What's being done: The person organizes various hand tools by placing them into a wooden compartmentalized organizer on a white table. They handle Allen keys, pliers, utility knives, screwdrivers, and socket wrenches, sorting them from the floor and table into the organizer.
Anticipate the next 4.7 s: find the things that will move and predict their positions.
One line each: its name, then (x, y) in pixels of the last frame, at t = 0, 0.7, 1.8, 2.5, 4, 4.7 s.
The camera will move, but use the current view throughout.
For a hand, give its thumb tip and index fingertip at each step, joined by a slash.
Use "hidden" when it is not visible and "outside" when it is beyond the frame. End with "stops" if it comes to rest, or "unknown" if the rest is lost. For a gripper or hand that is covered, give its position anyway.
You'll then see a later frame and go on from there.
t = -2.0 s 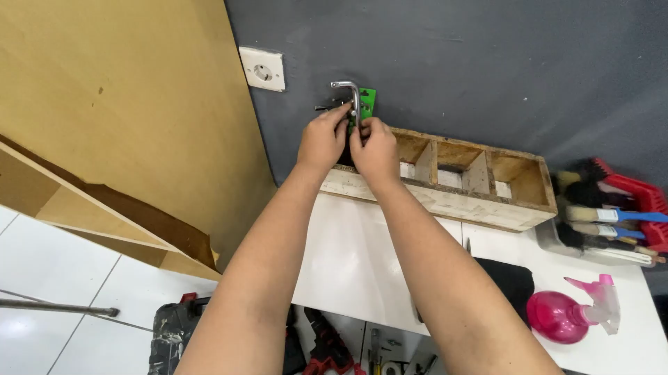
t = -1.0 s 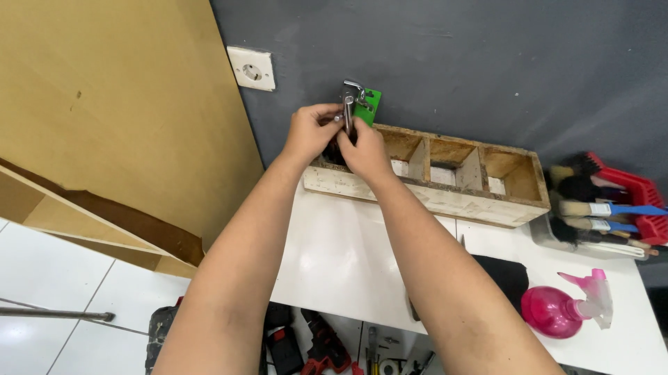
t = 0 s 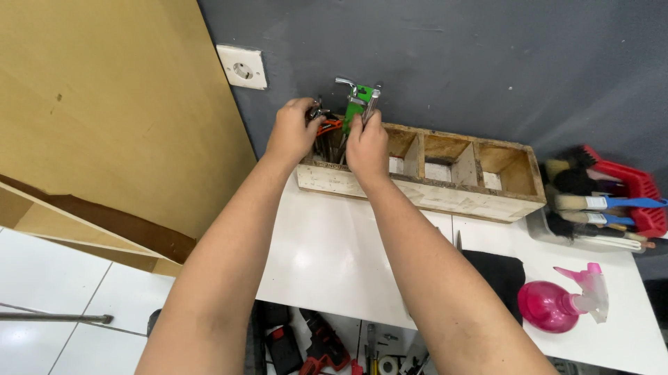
long chrome L-shaped socket handle: (368, 112) (386, 124) (342, 124) (317, 112) (317, 100) (315, 101)
hex key set in orange holder: (329, 127) (349, 123) hidden (345, 140) hidden hidden
left hand: (321, 118)/(316, 104) (344, 107)/(343, 91) (351, 140)/(344, 110) (320, 95)/(313, 92) (330, 99)/(317, 90) (323, 108)/(311, 98)
right hand: (360, 117)/(359, 126) (382, 116)/(373, 124) (328, 133)/(335, 139) (356, 119)/(356, 122) stops

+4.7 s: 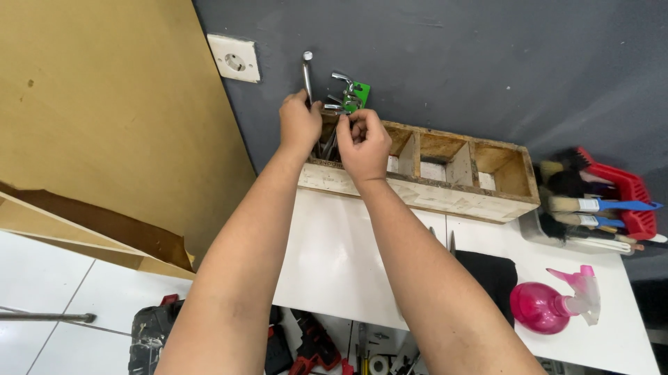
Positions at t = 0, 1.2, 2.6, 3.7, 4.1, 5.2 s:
left hand: (318, 104)/(306, 92) (328, 117)/(315, 100) (330, 138)/(320, 131) (322, 127)/(306, 110) (326, 127)/(296, 94) (327, 124)/(322, 114)
right hand: (348, 117)/(350, 122) (350, 117)/(353, 122) (357, 115)/(361, 115) (357, 115)/(361, 115) (334, 110)/(356, 102) (331, 119)/(331, 114)

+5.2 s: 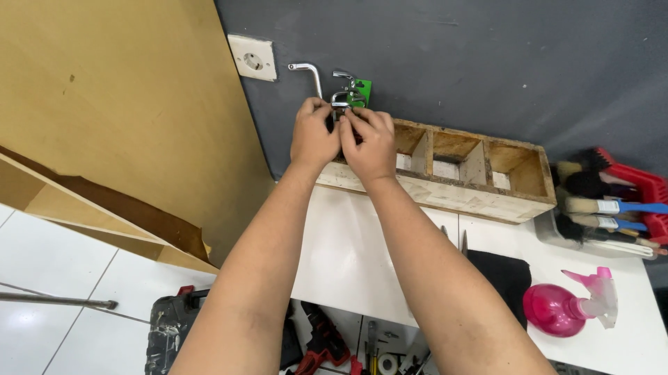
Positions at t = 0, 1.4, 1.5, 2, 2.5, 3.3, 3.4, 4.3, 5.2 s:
orange-handled pliers: hidden hidden hidden (441, 332) (441, 332) (436, 310) (430, 311) (418, 304) (471, 306)
orange and black utility knife: hidden hidden hidden hidden hidden (441, 290) (437, 286) (426, 277) (425, 295)
left hand: (341, 122)/(336, 113) (329, 123)/(327, 99) (326, 124)/(323, 102) (336, 188)/(334, 172) (394, 295)/(392, 280) (391, 293)/(396, 285) (384, 295)/(389, 286) (414, 306)/(385, 278) (452, 311)/(431, 273)
right hand: (344, 117)/(344, 112) (349, 111)/(359, 88) (352, 113)/(358, 100) (362, 184)/(363, 183) (417, 285)/(416, 277) (435, 304)/(441, 283) (435, 302)/(439, 282) (423, 292)/(434, 275) (426, 267)/(439, 265)

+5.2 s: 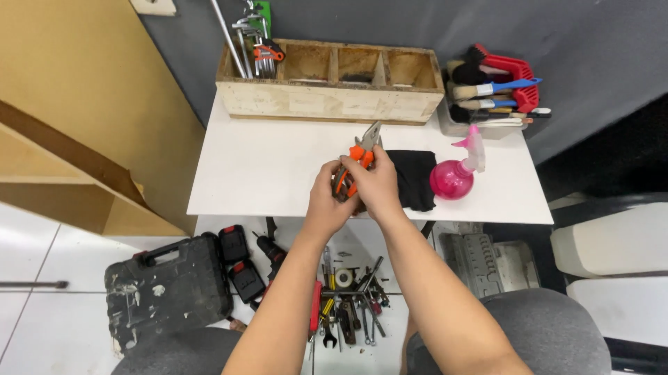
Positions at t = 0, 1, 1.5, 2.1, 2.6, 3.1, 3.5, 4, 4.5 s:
orange-handled pliers: (360, 157) (371, 41) (362, 54) (364, 56) (368, 58) (363, 63) stops
orange and black utility knife: (343, 182) (354, 175) (353, 172) (353, 173) (355, 175) (353, 176) (350, 182) (343, 177) (332, 174)
left hand: (366, 189)/(347, 164) (374, 184)/(357, 164) (373, 184)/(361, 167) (372, 184)/(359, 168) (377, 189)/(361, 171) (376, 197)/(360, 180) (365, 206)/(356, 180) (347, 198)/(337, 176) (341, 192)/(326, 172)
right hand: (340, 159)/(354, 158) (358, 46)/(366, 39) (356, 60)/(371, 46) (367, 41)/(379, 28) (359, 58)/(375, 37) (366, 141)/(370, 132) (361, 185)/(375, 170) (362, 189)/(364, 185) (353, 193)/(373, 161)

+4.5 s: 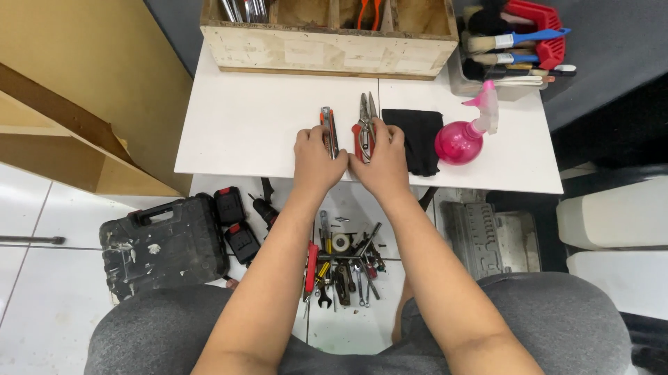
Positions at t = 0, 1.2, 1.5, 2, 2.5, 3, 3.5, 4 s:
red-handled snips: (363, 128) (364, 114) (360, 114) (364, 103) outside (372, 2) stops
metal scissors with loop handles: (373, 112) (355, 92) (350, 91) (364, 82) outside outside outside outside
left hand: (339, 154)/(324, 131) (379, 132)/(350, 107) (366, 133)/(347, 111) (359, 131)/(334, 99) (314, 130)/(303, 121) (317, 133)/(306, 125) (318, 133)/(307, 124) (347, 136)/(314, 121)
right hand: (351, 155)/(375, 120) (370, 148)/(365, 110) (362, 142)/(354, 125) (358, 109)/(360, 105) outside (369, 2)/outside (377, 15)/(390, 6) (376, 16)/outside

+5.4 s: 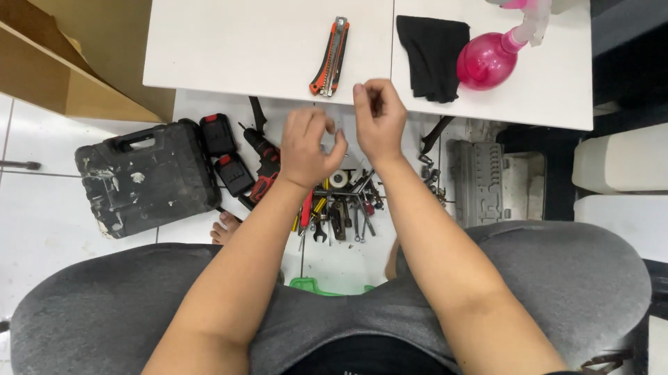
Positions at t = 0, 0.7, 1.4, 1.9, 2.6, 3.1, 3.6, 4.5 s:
steel Y-shaped socket wrench: (361, 186) (366, 183) (357, 183) (341, 189) (297, 204) (309, 202) (311, 199) (312, 195)
dark Y-shaped socket wrench: hidden hidden hidden hidden (343, 198) (350, 193) (361, 187) (320, 200)
left hand: (336, 132)/(329, 135) (330, 204)/(326, 194) (330, 169)/(330, 168) (350, 169)/(362, 181) (301, 185)/(302, 201) (313, 184)/(318, 190) (321, 187)/(328, 178) (319, 180)/(324, 192)
right hand: (361, 84)/(360, 92) (357, 206)/(357, 191) (361, 187)/(360, 185) (349, 198)/(342, 191) (342, 208)/(348, 201) (350, 200)/(354, 194) (363, 189)/(361, 186) (321, 202)/(331, 203)

